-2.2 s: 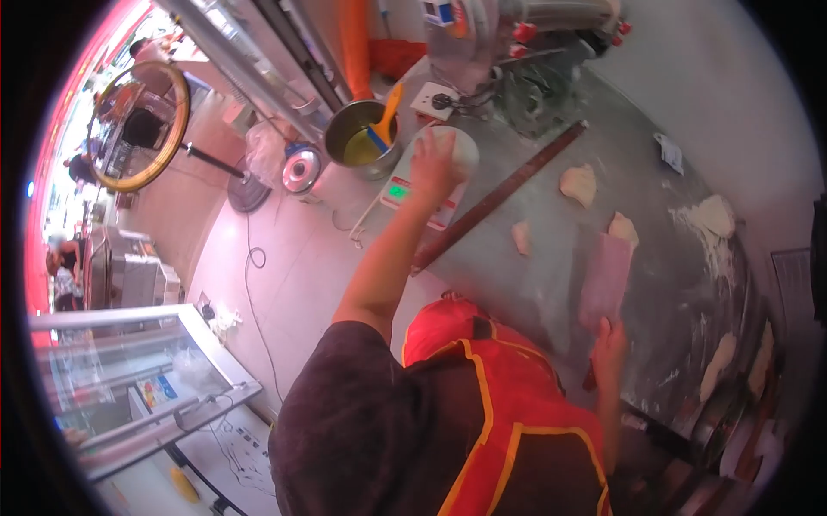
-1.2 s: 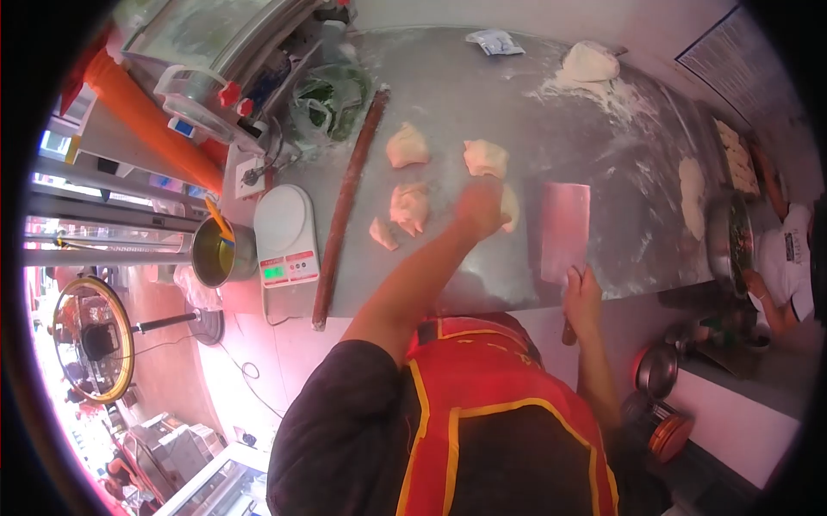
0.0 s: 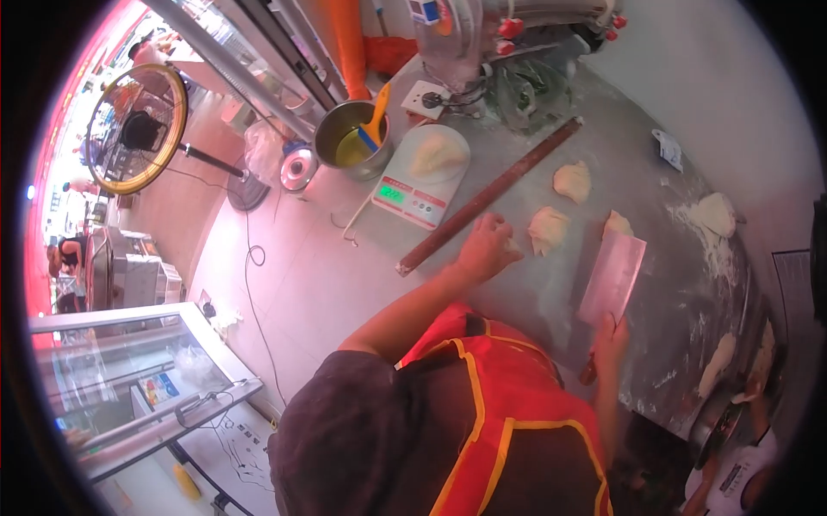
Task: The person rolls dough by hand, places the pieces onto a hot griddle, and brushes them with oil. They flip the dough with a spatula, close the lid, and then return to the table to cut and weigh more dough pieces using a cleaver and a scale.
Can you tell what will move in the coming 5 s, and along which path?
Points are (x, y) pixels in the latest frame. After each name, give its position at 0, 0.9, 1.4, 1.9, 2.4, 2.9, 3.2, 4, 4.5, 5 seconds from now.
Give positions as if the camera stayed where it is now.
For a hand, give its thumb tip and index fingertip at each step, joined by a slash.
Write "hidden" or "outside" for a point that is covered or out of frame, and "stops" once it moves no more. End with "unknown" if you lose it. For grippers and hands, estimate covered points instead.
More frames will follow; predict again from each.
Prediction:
cleaver with wooden handle: (611, 284) (493, 199) (464, 175) (472, 156) (533, 198) (542, 223) (537, 227) (437, 184) (519, 225) (567, 269)
small dough scrap: (509, 243) (426, 151) (436, 179) (445, 208) (455, 239) (481, 242) hidden hidden hidden (503, 266)
left hand: (515, 252)/(510, 234) (432, 154)/(422, 143) (431, 160)/(424, 153) (371, 194)/(377, 194) (445, 224)/(454, 233) (472, 227)/(479, 230) (438, 195)/(432, 195) (411, 178)/(406, 181) (385, 211)/(390, 206) (503, 246)/(509, 248)
right hand: (609, 314)/(604, 319) (507, 236)/(518, 236) (469, 201)/(477, 195) (473, 186)/(482, 185) (540, 226)/(546, 236) (552, 256)/(559, 263) (548, 260)/(555, 265) (457, 210)/(465, 208) (532, 255)/(538, 251) (572, 300)/(570, 307)

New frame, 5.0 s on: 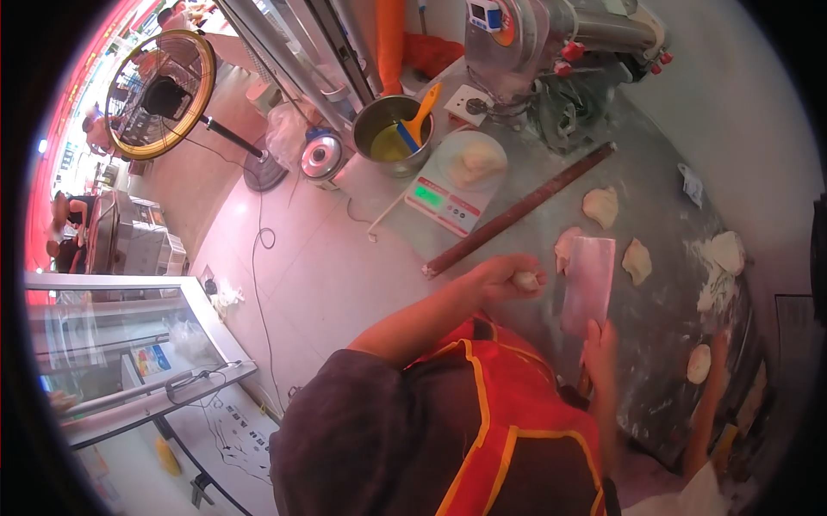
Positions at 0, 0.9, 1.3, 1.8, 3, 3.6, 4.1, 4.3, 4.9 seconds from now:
cleaver with wooden handle: (588, 290) (619, 324) (640, 341) (657, 330) (656, 163) stops
small dough scrap: (526, 280) (641, 180) (693, 123) (633, 145) stops
left hand: (533, 262)/(539, 264) (603, 208)/(612, 219) (729, 154)/(739, 141) (648, 141)/(644, 136) (558, 234)/(555, 216) (575, 224)/(567, 198) (603, 285)/(600, 239) (597, 308)/(607, 267) (563, 277)/(565, 247)
right hand: (593, 321)/(589, 328) (624, 357)/(623, 360) (643, 372)/(639, 376) (661, 354)/(657, 359) (690, 286)/(700, 282) (654, 304)/(662, 288) (593, 281)/(588, 281) (589, 284)/(582, 292) (644, 263)/(655, 252)

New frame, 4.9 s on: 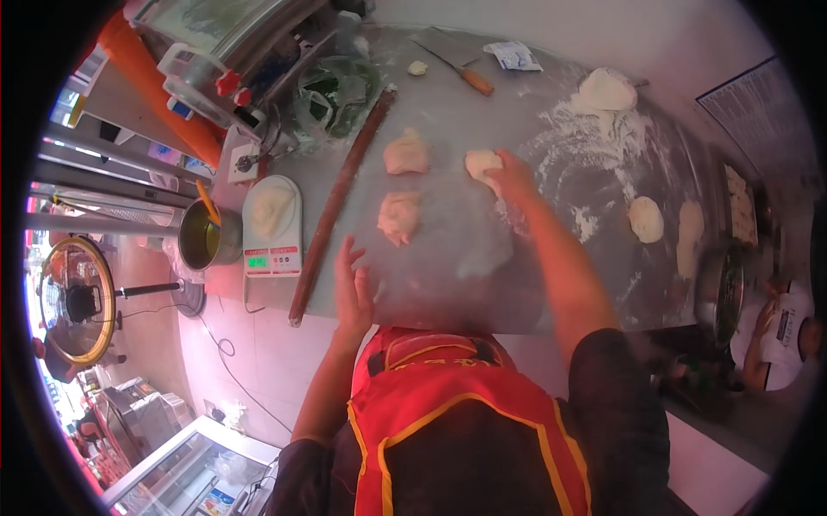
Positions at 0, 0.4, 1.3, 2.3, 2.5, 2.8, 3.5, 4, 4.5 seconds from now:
ragged dough piece: (399, 217) (399, 217) (400, 215) (517, 243) stops
pale dough piece: (487, 168) (538, 200) (513, 210) (542, 190) (527, 192) (545, 170) (527, 176) stops
left hand: (361, 269)/(348, 239) (383, 246)/(373, 219) (410, 228)/(387, 194) (424, 231)/(416, 220) (415, 236)/(409, 226) (405, 238)/(401, 228) (459, 198)/(455, 183) (544, 173)/(541, 152) (500, 125)/(500, 126)
right hand: (490, 173)/(498, 153) (546, 201)/(554, 180) (513, 219)/(518, 195) (541, 196)/(553, 177) (517, 188)/(536, 172) (546, 155)/(554, 142) (532, 167)/(530, 156) (515, 174)/(530, 149) (542, 160)/(546, 150)

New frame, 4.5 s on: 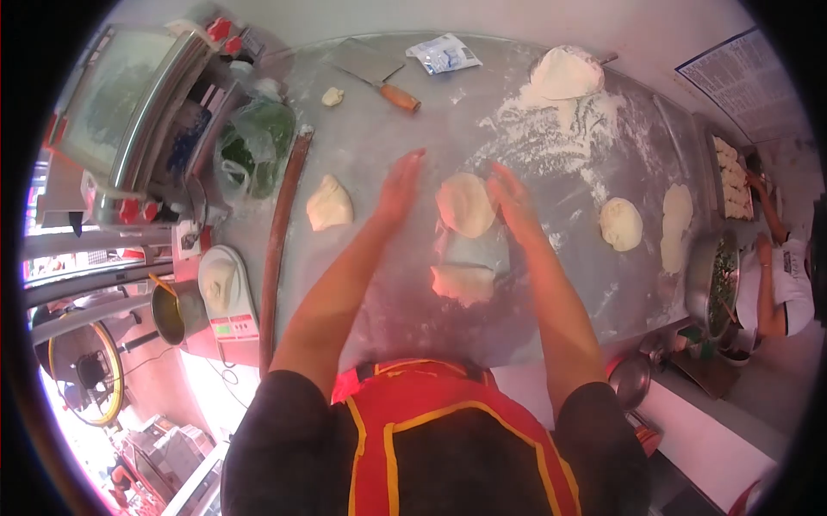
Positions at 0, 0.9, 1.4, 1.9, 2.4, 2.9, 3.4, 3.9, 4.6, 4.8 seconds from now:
pear-shaped dough piece: (328, 204) (329, 203) (410, 233) (515, 253) (508, 244) (496, 221) (492, 229) (494, 221) (470, 140) (470, 140)
pale dough piece: (465, 205) (488, 169) (418, 182) stops
pale dough piece: (218, 280) (218, 280) (218, 280) (218, 280) (218, 280) (218, 280) (218, 280) (218, 280) (251, 277) (393, 267)
left hand: (419, 161)/(425, 156) (326, 221)/(299, 201) (409, 238)/(395, 212) (383, 253)/(372, 230) (377, 253)/(363, 232) (383, 254)/(371, 231) (496, 217)/(504, 192) (409, 239)/(405, 211) (247, 281)/(247, 277) (388, 286)/(377, 250)
right hand: (480, 188)/(487, 170) (481, 164)/(506, 147) (410, 259)/(425, 203) (508, 265)/(522, 243) (501, 246)/(515, 233) (508, 216)/(513, 210) (501, 210)/(513, 191) (502, 227)/(515, 205) (414, 272)/(416, 239) (434, 271)/(435, 245)

